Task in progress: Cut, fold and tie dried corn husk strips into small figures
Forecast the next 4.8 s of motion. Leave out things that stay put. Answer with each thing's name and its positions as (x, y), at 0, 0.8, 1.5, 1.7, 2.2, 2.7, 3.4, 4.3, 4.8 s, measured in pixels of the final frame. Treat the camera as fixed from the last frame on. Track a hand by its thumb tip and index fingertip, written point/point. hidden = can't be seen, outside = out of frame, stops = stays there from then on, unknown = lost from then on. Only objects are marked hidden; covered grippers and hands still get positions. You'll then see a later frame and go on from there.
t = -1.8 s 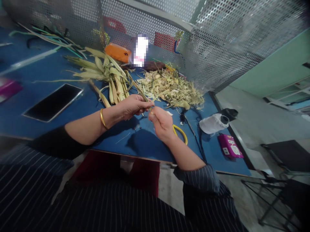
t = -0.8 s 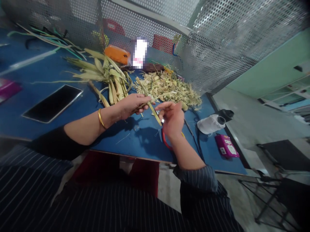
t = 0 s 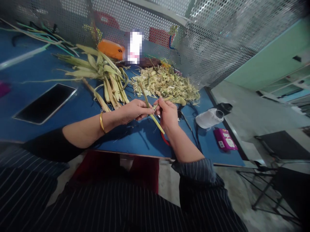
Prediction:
knotted corn husk strip figure: (152, 112) (151, 100) (150, 105) (148, 100) (148, 104) (146, 99) (150, 110) (147, 108) (143, 106)
left hand: (156, 112)/(151, 117) (142, 82)/(142, 87) (152, 102)/(153, 104) (150, 98)/(150, 102) (152, 99)/(150, 102) (147, 97)/(150, 97) (155, 111)/(152, 114) (151, 106)/(149, 113) (148, 101)/(148, 107)
right hand: (162, 93)/(156, 104) (158, 101)/(158, 104) (156, 102)/(155, 104) (168, 93)/(165, 93) (150, 104)/(149, 109) (148, 104)/(146, 108) (157, 98)/(156, 103) (153, 105)/(151, 106) (149, 108)/(147, 111)

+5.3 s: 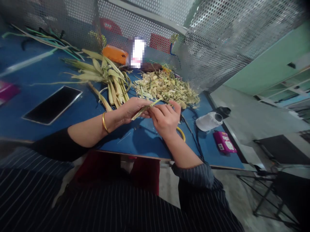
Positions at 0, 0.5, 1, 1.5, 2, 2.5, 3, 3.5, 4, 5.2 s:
knotted corn husk strip figure: (147, 107) (148, 105) (152, 108) (147, 102) (152, 107) (153, 107) (152, 106) (152, 114) (148, 103) (153, 110)
left hand: (152, 104)/(153, 107) (154, 111)/(156, 111) (156, 108)/(157, 106) (148, 100)/(145, 101) (152, 109)/(154, 111) (154, 111)/(150, 114) (152, 108)/(152, 109) (152, 114)/(152, 117) (150, 101)/(147, 103) (151, 111)/(151, 112)
right hand: (153, 110)/(149, 111) (145, 115)/(140, 115) (156, 105)/(157, 108) (159, 107)/(159, 97) (156, 105)/(158, 108) (156, 104)/(159, 108) (157, 106)/(156, 103) (155, 108)/(155, 112) (158, 108)/(155, 103) (155, 108)/(156, 105)

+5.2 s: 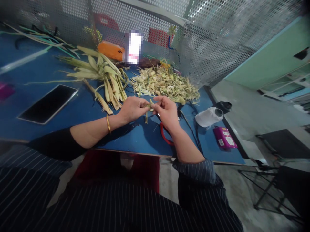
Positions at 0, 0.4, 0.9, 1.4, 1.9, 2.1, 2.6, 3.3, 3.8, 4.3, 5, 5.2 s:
knotted corn husk strip figure: (150, 107) (152, 111) (155, 112) (153, 112) (150, 108) (148, 106) (145, 101) (144, 99) (143, 99) (137, 96) (129, 92) (130, 92)
left hand: (148, 108)/(149, 109) (150, 113)/(148, 114) (154, 116)/(149, 118) (156, 116)/(151, 120) (153, 109)/(147, 114) (152, 107)/(148, 110) (149, 105)/(145, 107) (147, 94)/(146, 101) (148, 96)/(146, 98) (142, 93)/(137, 93) (131, 82)/(128, 86) (132, 84)/(129, 87)
right hand: (152, 105)/(154, 102) (154, 104)/(154, 106) (159, 99)/(160, 103) (158, 98)/(158, 102) (158, 99)/(159, 106) (160, 98)/(159, 100) (143, 112)/(140, 111) (141, 116)/(136, 115) (149, 103)/(152, 105) (147, 107)/(150, 111) (145, 107)/(151, 107) (146, 106)/(152, 107)

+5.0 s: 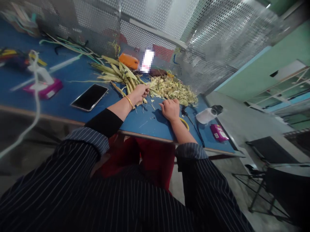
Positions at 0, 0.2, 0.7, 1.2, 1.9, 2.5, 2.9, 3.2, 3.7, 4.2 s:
knotted corn husk strip figure: (148, 92) (149, 92) (150, 91) (152, 94) (155, 103) (158, 101) (155, 98) (156, 100) (157, 100) (155, 93)
left hand: (150, 85)/(148, 87) (150, 87)/(149, 89) (152, 86)/(148, 88) (155, 94)/(154, 95) (160, 103)/(152, 106) (161, 102)/(159, 106) (157, 93)/(155, 100) (160, 99)/(156, 103) (160, 95)/(159, 102) (158, 93)/(157, 90)
right hand: (160, 104)/(163, 105) (161, 103)/(164, 106) (165, 97)/(164, 100) (152, 99)/(153, 103) (157, 96)/(158, 99) (161, 90)/(163, 98) (161, 91)/(158, 93) (160, 91)/(159, 96) (163, 91)/(161, 94) (152, 96)/(152, 104)

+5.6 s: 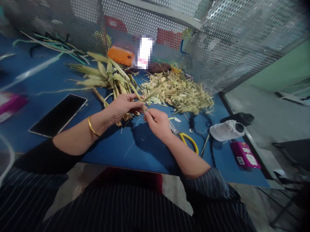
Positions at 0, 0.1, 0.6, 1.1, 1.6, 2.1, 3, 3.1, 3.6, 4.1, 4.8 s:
knotted corn husk strip figure: (144, 104) (145, 105) (148, 109) (149, 120) (147, 123) stops
wide corn husk leaf: (194, 110) (194, 110) (194, 110) (196, 109) (212, 94) (176, 97) (165, 108) (164, 107) (168, 104) (166, 99) (170, 95)
left hand: (147, 103)/(146, 99) (147, 104)/(147, 101) (148, 110)/(149, 108) (151, 116)/(153, 116) (155, 101)/(151, 83) (172, 102)/(167, 93) (160, 102)/(159, 107) (161, 101)/(159, 105) (162, 100)/(159, 104) (166, 100)/(162, 100) (160, 100)/(158, 101)
right hand: (145, 112)/(147, 122) (142, 115)/(145, 124) (149, 111)/(145, 116) (194, 108)/(196, 107) (217, 99)/(214, 98) (182, 102)/(180, 106) (158, 111)/(162, 106) (161, 107)/(161, 109) (183, 94)/(174, 99) (174, 97)/(171, 101) (192, 91)/(187, 97)

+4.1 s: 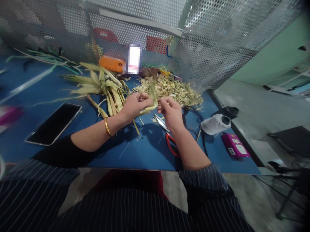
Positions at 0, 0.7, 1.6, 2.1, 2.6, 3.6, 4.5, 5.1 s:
wide corn husk leaf: (153, 100) (156, 97) (156, 99) (156, 97) (160, 101) (164, 99) (183, 99) (188, 97)
thin corn husk sliver: hidden (170, 97) (190, 88) (190, 91) hidden hidden hidden hidden
narrow corn husk strip: hidden hidden hidden hidden hidden (152, 102) (141, 91) hidden
left hand: (154, 101)/(151, 101) (149, 102)/(147, 102) stops
right hand: (161, 98)/(159, 102) (176, 91)/(173, 97) (197, 88)/(194, 90) (193, 94)/(197, 92) (159, 101)/(160, 104) (165, 98)/(165, 102) (184, 97)/(184, 102) (187, 94)/(190, 97)

